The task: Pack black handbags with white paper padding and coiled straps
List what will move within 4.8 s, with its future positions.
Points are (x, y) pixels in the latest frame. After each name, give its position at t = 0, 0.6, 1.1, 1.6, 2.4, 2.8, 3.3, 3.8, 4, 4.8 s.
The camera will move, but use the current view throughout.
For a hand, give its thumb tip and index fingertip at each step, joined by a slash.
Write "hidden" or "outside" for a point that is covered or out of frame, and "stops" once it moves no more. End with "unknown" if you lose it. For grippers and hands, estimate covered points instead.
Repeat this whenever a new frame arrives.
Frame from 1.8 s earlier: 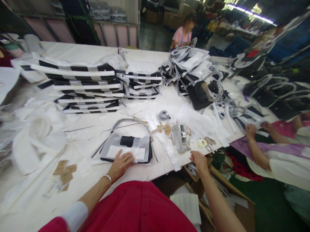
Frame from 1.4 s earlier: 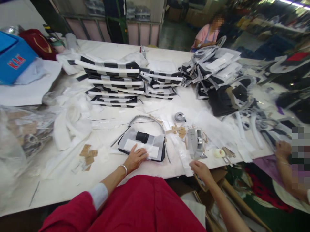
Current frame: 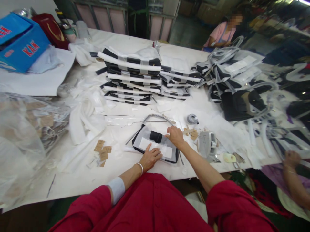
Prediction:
left hand: (158, 158)/(163, 156) (148, 155)/(155, 151) (141, 156)/(147, 148) (147, 137)/(147, 137) (133, 166)/(131, 161) (135, 160)/(132, 158) (135, 159)/(134, 153) (140, 152)/(136, 150) (141, 150)/(139, 148) (142, 155)/(152, 149)
right hand: (165, 136)/(167, 133) (160, 143)/(162, 135) (146, 150)/(147, 140) (141, 158)/(143, 144) (141, 158)/(143, 144) (141, 158)/(144, 144) (146, 157)/(143, 145) (145, 156)/(145, 143) (143, 156)/(145, 143) (149, 148)/(147, 143)

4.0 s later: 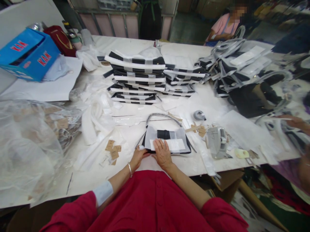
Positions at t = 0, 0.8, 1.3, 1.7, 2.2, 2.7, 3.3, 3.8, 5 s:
black handbag with white padding: (166, 141) (167, 139) (166, 137) (155, 134) (156, 135) (157, 131) (151, 124) (163, 139) (162, 141)
left hand: (149, 147)/(147, 146) (152, 152)/(161, 146) (150, 142)/(157, 137) (139, 143)/(143, 137) (139, 144)/(144, 137) (139, 141)/(142, 132) (135, 137)/(134, 131) (149, 147)/(154, 142) (150, 149)/(155, 146)
right hand: (152, 153)/(153, 141) (157, 145)/(155, 140) (153, 146)/(155, 137) (201, 143)/(199, 144) (198, 144)/(200, 145) (165, 160)/(163, 162) (165, 150)/(166, 143) (162, 167)/(160, 160) (162, 121)/(163, 123)

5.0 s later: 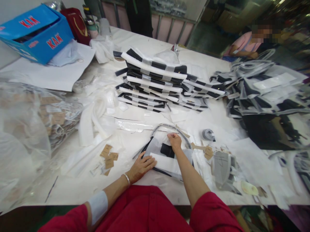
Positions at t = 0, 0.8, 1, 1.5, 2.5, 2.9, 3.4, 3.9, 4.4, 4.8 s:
black handbag with white padding: (166, 158) (171, 159) (170, 159) (170, 161) (167, 157) (170, 158) (174, 156) stops
left hand: (150, 166)/(156, 163) (151, 165)/(157, 161) (151, 165)/(157, 162) (149, 164)/(156, 160) (150, 165)/(158, 162) (152, 163)/(159, 160) (156, 160)/(162, 157) stops
right hand: (168, 134)/(169, 136) (160, 158)/(158, 159) (160, 158)/(160, 160) (157, 166)/(155, 169) (158, 140)/(160, 139) (167, 151)/(167, 151) (162, 179)/(156, 171) (157, 170)/(156, 172) (152, 179)/(152, 182) (154, 183)/(151, 182)

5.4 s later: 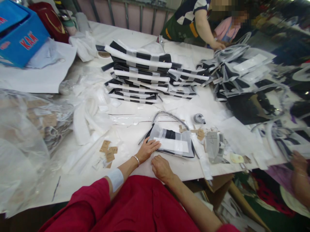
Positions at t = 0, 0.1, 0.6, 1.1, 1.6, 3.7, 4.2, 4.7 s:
left hand: (154, 148)/(160, 145) (153, 148)/(160, 145) (156, 149)/(160, 144) (153, 148)/(160, 145) (156, 152)/(160, 144) (156, 152)/(162, 147) (158, 153)/(162, 147) (157, 156)/(162, 146)
right hand: (155, 165)/(153, 166) (158, 166)/(156, 166) (160, 156)/(160, 150) (161, 161)/(155, 163) (161, 147)/(160, 148) (227, 154)/(224, 155) (230, 163)/(231, 167) unknown

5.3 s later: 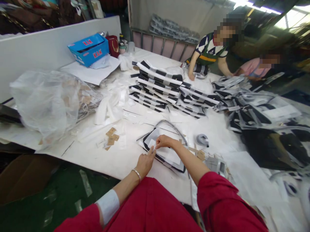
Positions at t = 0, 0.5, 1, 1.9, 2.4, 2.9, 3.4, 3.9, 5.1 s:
black handbag with white padding: (164, 151) (163, 151) (165, 149) (165, 150) (158, 161) (156, 161) (157, 163) (152, 168) (147, 165)
left hand: (149, 158)/(156, 150) (149, 157)/(155, 150) (149, 157)/(155, 152) (150, 149)/(153, 150) (144, 163)/(145, 166) (143, 150)/(144, 151) (143, 173)/(150, 164) (147, 151)/(147, 152) (153, 135)/(155, 132)
right hand: (157, 149)/(158, 148) (156, 142)/(156, 139) (156, 151)/(154, 145) (154, 161)/(156, 147) (154, 170)/(154, 159) (175, 158)/(182, 158) (174, 160)/(181, 159) (171, 169)/(178, 169) (170, 169)/(176, 166)

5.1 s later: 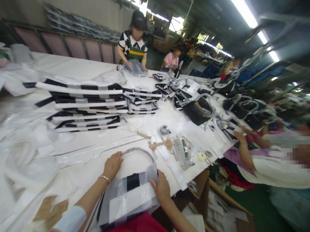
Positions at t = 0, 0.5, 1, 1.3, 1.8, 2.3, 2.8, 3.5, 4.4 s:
black handbag with white padding: (130, 197) (132, 191) (133, 195) (134, 199) stops
coiled wrapped strap: (165, 130) (165, 130) (146, 147) (130, 161) (128, 161) (126, 163) (127, 163) (125, 165) (124, 164)
brown paper hang tag: hidden hidden (158, 144) (158, 144) (158, 144) (158, 146) (155, 146) (126, 169) (122, 172)
right hand: (153, 179)/(157, 170) (160, 140)/(163, 133) unknown

